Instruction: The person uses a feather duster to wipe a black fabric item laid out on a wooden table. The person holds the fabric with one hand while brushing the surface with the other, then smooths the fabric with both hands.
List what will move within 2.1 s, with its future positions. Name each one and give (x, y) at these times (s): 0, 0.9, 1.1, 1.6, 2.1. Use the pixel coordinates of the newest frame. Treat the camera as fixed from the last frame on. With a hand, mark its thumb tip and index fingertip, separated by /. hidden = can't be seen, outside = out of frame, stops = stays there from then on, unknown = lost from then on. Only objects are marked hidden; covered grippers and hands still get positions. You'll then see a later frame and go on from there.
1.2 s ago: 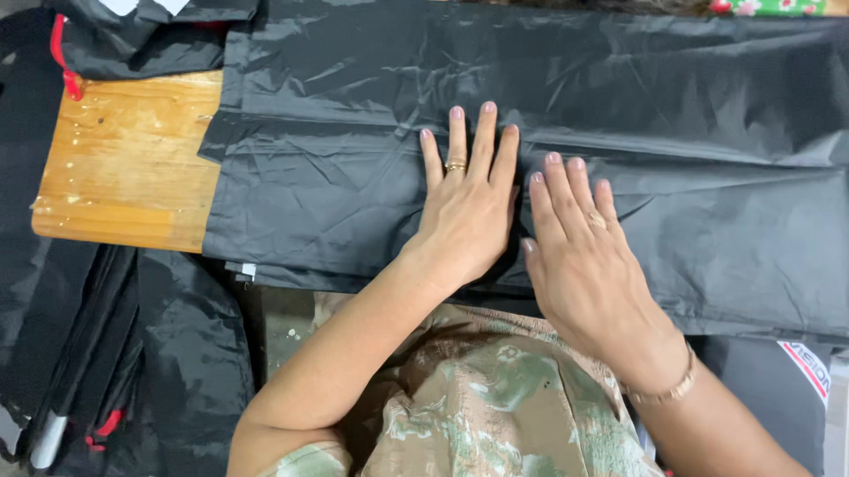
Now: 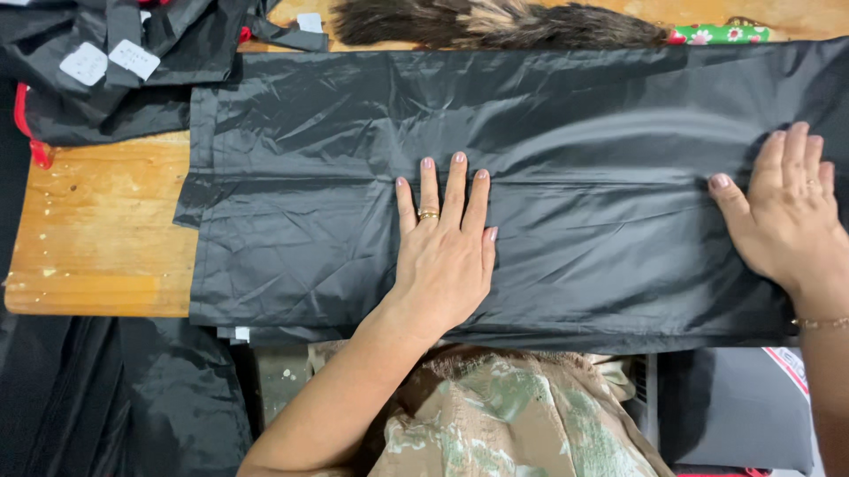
large folded black fabric: (524, 196) (529, 218) (536, 210) stops
left hand: (493, 232)/(483, 174) (505, 161)/(491, 108) (495, 113)/(478, 58) (486, 128)/(465, 74) (482, 131)/(467, 78)
right hand: (708, 188)/(773, 138) (525, 206)/(528, 132) (498, 168)/(505, 107) (570, 160)/(609, 92) (608, 133)/(649, 77)

